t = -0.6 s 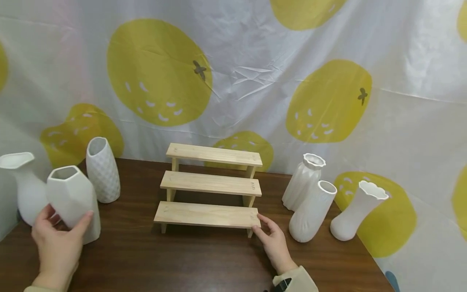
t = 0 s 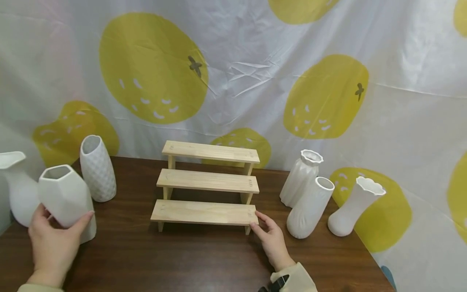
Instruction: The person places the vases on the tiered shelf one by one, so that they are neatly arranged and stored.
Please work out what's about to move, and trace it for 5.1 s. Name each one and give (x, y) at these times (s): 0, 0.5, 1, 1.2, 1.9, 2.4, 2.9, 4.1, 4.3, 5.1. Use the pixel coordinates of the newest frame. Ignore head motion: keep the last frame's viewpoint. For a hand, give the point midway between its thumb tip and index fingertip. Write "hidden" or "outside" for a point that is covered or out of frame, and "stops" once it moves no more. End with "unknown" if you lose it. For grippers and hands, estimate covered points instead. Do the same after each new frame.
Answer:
white faceted vase with pentagonal mouth: (69, 202) (68, 202) (81, 199) (87, 197) (122, 186) (148, 182) (167, 179) (194, 179) stops
left hand: (88, 201) (88, 201) (99, 200) (104, 197) (136, 188) (156, 182) (174, 178) (200, 178) (200, 178) (199, 181)

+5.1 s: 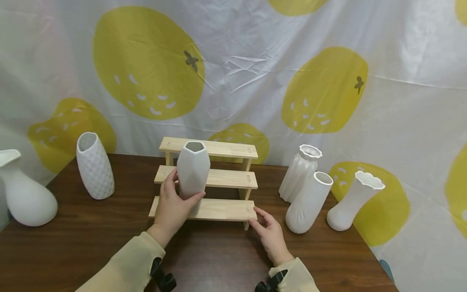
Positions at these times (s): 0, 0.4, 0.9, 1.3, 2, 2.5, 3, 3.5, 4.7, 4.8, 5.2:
white tapered vase with round mouth: (309, 203) (309, 203) (309, 203) (309, 203) (309, 203) (309, 203) (309, 202) (309, 202) (308, 202) (308, 200) (303, 195)
left hand: (196, 178) (191, 184) (168, 194) (164, 201) stops
right hand: (254, 208) (253, 209) (253, 209) (254, 208) (261, 206) (290, 204) (313, 202) (305, 201) (302, 199) (301, 198) (298, 194)

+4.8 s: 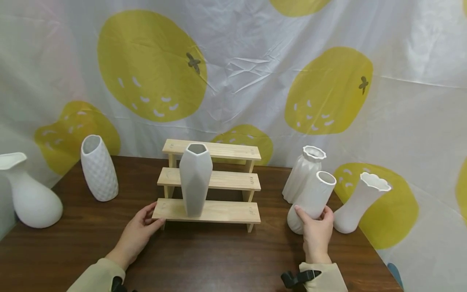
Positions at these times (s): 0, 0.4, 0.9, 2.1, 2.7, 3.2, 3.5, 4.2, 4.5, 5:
white tapered vase with round mouth: (312, 202) (307, 197) (301, 192) (270, 187) (253, 185) (240, 184) (234, 183) (227, 183) stops
right hand: (305, 200) (302, 196) (297, 192) (268, 188) (253, 187) (241, 185) (235, 184) (230, 184) stops

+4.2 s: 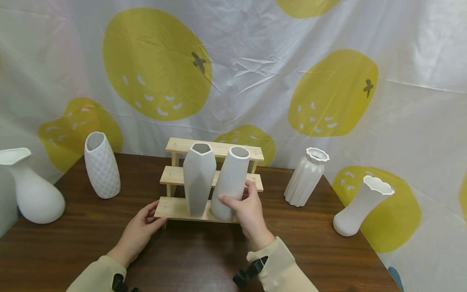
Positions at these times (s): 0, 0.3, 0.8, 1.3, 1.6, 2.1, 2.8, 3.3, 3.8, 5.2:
right hand: (233, 184) (232, 186) (230, 185) (230, 185) (230, 186) (251, 186) (315, 186) (356, 196) (362, 198) (352, 196)

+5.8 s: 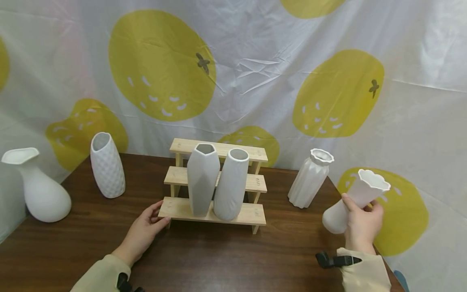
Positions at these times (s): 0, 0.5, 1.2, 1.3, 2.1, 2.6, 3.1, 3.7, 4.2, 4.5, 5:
white slim-waisted vase with flared scalloped rim: (354, 202) (344, 191) (311, 171) (305, 168) (271, 155) (256, 148) (246, 144) (241, 141) (238, 141) (238, 141) (243, 142)
right hand: (349, 191) (337, 181) (306, 163) (301, 161) (270, 147) (255, 142) (245, 141) (240, 141) (239, 143) (239, 143) (244, 144)

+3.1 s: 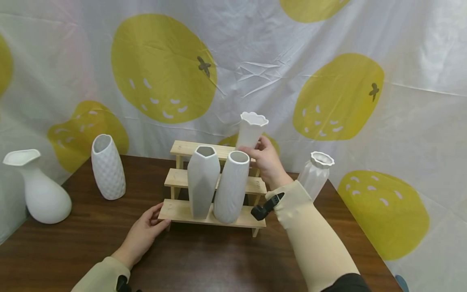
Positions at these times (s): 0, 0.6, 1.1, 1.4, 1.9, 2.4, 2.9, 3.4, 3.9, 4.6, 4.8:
right hand: (246, 143) (240, 143) (239, 145) (239, 145) (244, 146) (245, 148) (253, 149) (269, 172) (263, 201) (261, 211) (261, 211)

